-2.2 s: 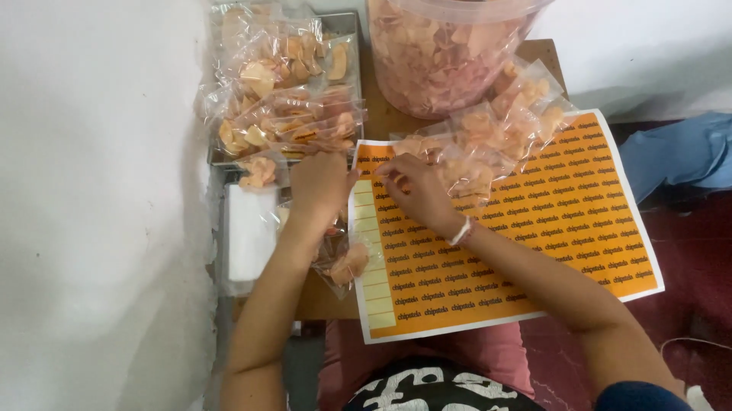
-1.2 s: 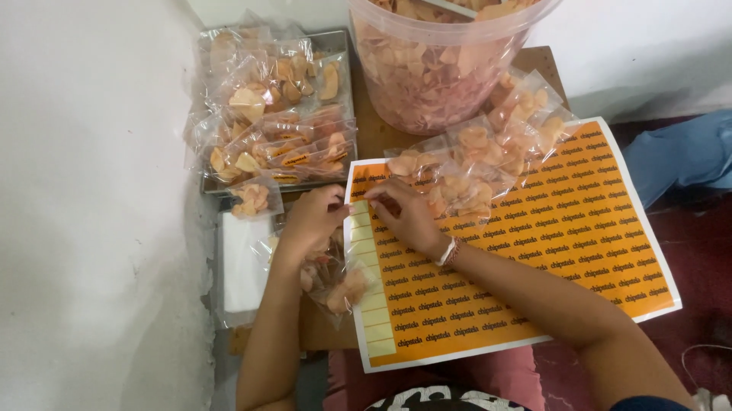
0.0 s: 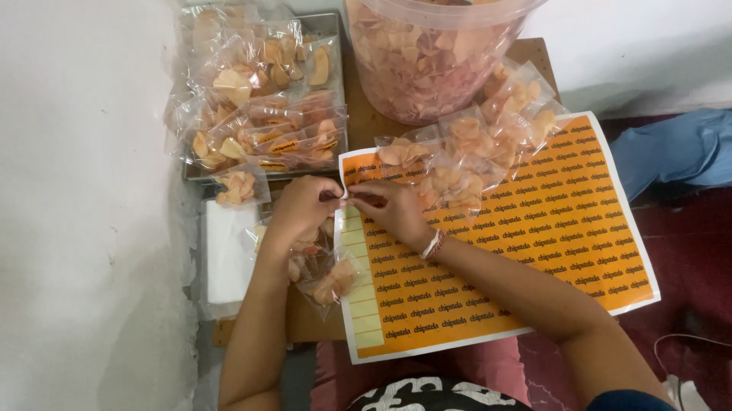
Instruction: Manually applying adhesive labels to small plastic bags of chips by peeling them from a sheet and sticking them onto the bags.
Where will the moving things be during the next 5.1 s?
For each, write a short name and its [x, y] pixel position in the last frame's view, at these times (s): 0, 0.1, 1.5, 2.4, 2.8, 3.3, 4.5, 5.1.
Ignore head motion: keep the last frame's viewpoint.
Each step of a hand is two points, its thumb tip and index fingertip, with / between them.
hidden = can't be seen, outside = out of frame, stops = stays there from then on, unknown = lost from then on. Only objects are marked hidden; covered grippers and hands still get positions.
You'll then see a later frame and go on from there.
small clear bag of chips: [405, 153] [405, 153] [405, 153] [405, 153] [405, 153] [405, 153] [404, 158] [407, 179]
orange chipstela label: [353, 191] [353, 191] [363, 177] [370, 171] [367, 174] [371, 177] [499, 50] [454, 121]
left hand: [344, 212]/[346, 202] [343, 209]/[347, 201] [339, 202]/[329, 193] [369, 185]/[363, 182] [373, 188]/[364, 177] [368, 181]/[360, 163] [380, 166]/[398, 143] [386, 178]/[397, 162]
right hand: [356, 199]/[351, 188] [354, 198]/[350, 188] [377, 179]/[374, 178] [382, 184]/[380, 183] [382, 184]/[380, 183] [391, 179]/[383, 179] [443, 133]/[503, 74] [444, 157]/[462, 127]

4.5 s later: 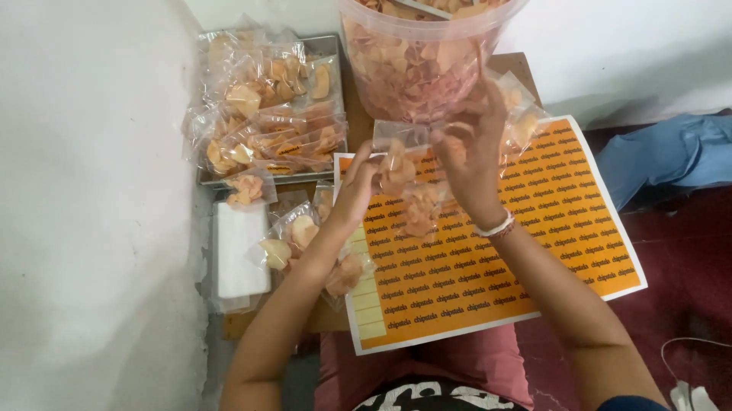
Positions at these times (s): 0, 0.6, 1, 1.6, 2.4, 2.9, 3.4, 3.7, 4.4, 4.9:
small clear bag of chips: [399, 161] [401, 180] [399, 185] [396, 188] stops
orange chipstela label: [478, 59] [440, 122] [396, 180] [394, 181] [395, 182] [397, 189] [386, 219] [393, 187] stops
left hand: [376, 166]/[393, 145] [382, 176]/[392, 164] [366, 179]/[376, 160] [358, 174]/[383, 155] [362, 177]/[383, 160] [365, 174]/[391, 179] [361, 176]/[388, 176] [372, 175]/[392, 173] [371, 179]/[385, 166] [371, 181]/[391, 173]
right hand: [431, 132]/[479, 77] [434, 155]/[449, 128] [412, 180]/[407, 176] [416, 181]/[408, 177] [416, 181]/[410, 178] [413, 187]/[406, 187] [405, 210]/[399, 208] [420, 185]/[407, 183] stops

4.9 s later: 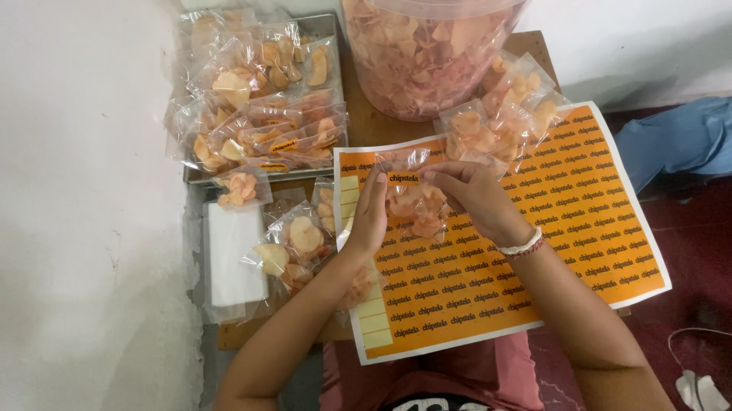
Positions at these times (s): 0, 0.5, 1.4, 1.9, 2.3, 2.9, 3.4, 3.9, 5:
small clear bag of chips: [405, 186] [404, 185] [405, 186] [406, 186] [412, 186] [410, 187] [405, 184] [410, 180] [318, 93]
small clear bag of chips: [428, 219] [428, 219] [428, 219] [428, 219] [428, 219] [428, 219] [428, 219] [428, 219] [421, 203]
left hand: [378, 177]/[398, 167] [376, 176]/[397, 166] [394, 176]/[406, 167] [393, 177]/[403, 169] [404, 173]/[419, 166] [399, 180]/[413, 170] [381, 173]/[402, 159] [377, 174]/[407, 165] [415, 192]/[430, 190]
right hand: [430, 177]/[419, 174] [430, 177]/[419, 172] [429, 175]/[419, 172] [457, 157]/[446, 154] [402, 191]/[416, 151] [406, 180]/[410, 163] [417, 170]/[409, 159] [424, 179]/[421, 152] [347, 93]/[329, 84]

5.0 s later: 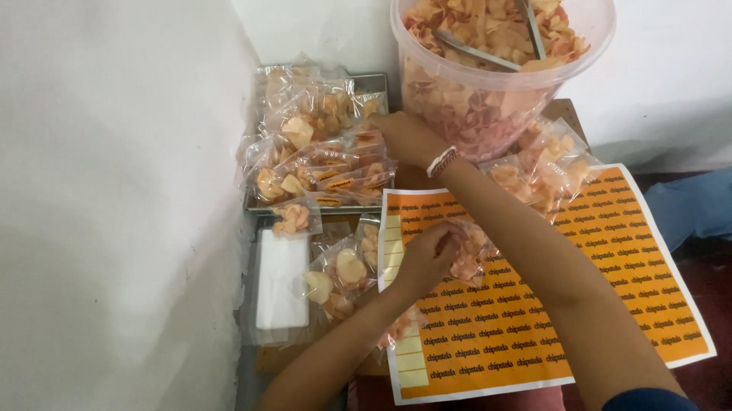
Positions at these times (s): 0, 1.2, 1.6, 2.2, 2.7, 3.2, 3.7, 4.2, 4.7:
small clear bag of chips: [470, 253] [502, 258] [502, 258] [502, 258] [502, 258] [502, 258] [502, 258] [502, 258] hidden
orange chipstela label: [393, 208] [393, 208] [393, 208] [393, 208] [394, 213] [396, 214] [412, 203] [433, 178] [406, 194]
left hand: [452, 239]/[466, 237] [432, 226]/[442, 218] [386, 225]/[375, 207] [382, 219]/[367, 204] [380, 219]/[370, 203] [380, 219]/[372, 204] [374, 218]/[367, 201] [400, 216]/[390, 208] [399, 205]/[375, 201]
right hand: [389, 141]/[374, 132] [466, 219]/[450, 213] [400, 210]/[395, 199] [391, 222]/[389, 209] [391, 223]/[388, 214] [394, 216]/[392, 214] [422, 200]/[420, 197] [443, 180]/[438, 172] [400, 209]/[409, 196]

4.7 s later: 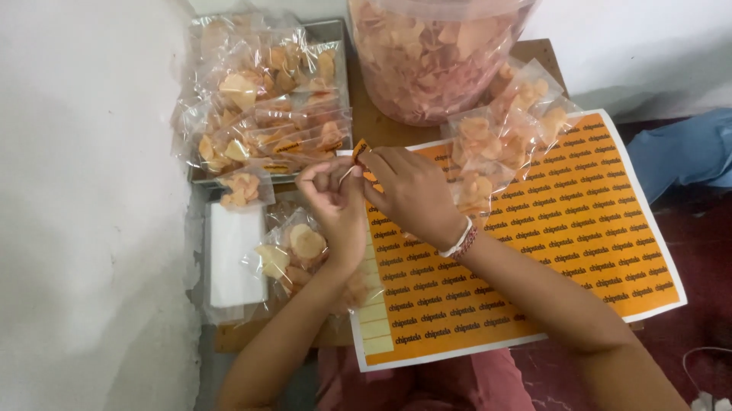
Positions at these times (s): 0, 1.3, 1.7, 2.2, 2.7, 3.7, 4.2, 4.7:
small clear bag of chips: hidden [438, 206] [440, 191] [424, 165] [419, 189] [413, 181] stops
orange chipstela label: [357, 154] [428, 130] [447, 114] [473, 96] [443, 125] [413, 184] stops
left hand: [358, 169]/[330, 165] [442, 255]/[449, 214] [434, 204]/[438, 187] [388, 178]/[406, 162] [418, 195]/[418, 175] [399, 186]/[407, 164] [398, 183]/[406, 158] [403, 190]/[410, 164]
right hand: [357, 172]/[366, 158] [450, 127]/[443, 121] [476, 116]/[468, 105] [452, 156]/[481, 109] [428, 186]/[450, 126] [430, 188]/[426, 184] stops

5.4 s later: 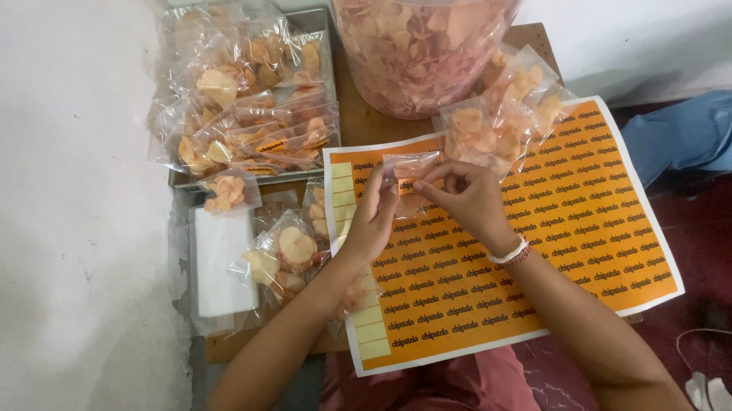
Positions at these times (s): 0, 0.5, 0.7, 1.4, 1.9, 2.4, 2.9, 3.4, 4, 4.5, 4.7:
left hand: [394, 189]/[401, 161] [396, 189]/[402, 162] [396, 191]/[402, 164] [398, 182]/[398, 162] [395, 173]/[396, 159] [389, 177]/[393, 160] [398, 181]/[403, 160] [391, 180]/[400, 164] [385, 178]/[399, 162] [412, 186]/[405, 164] [410, 186]/[403, 163]
right hand: [417, 189]/[423, 184] [416, 191]/[425, 184] [416, 191]/[427, 184] [411, 188]/[418, 180] [434, 168]/[428, 203] [413, 183]/[420, 161] [399, 190]/[426, 196] [412, 180]/[414, 192] [421, 178]/[409, 188] [414, 177]/[406, 181] [410, 183]/[416, 193]

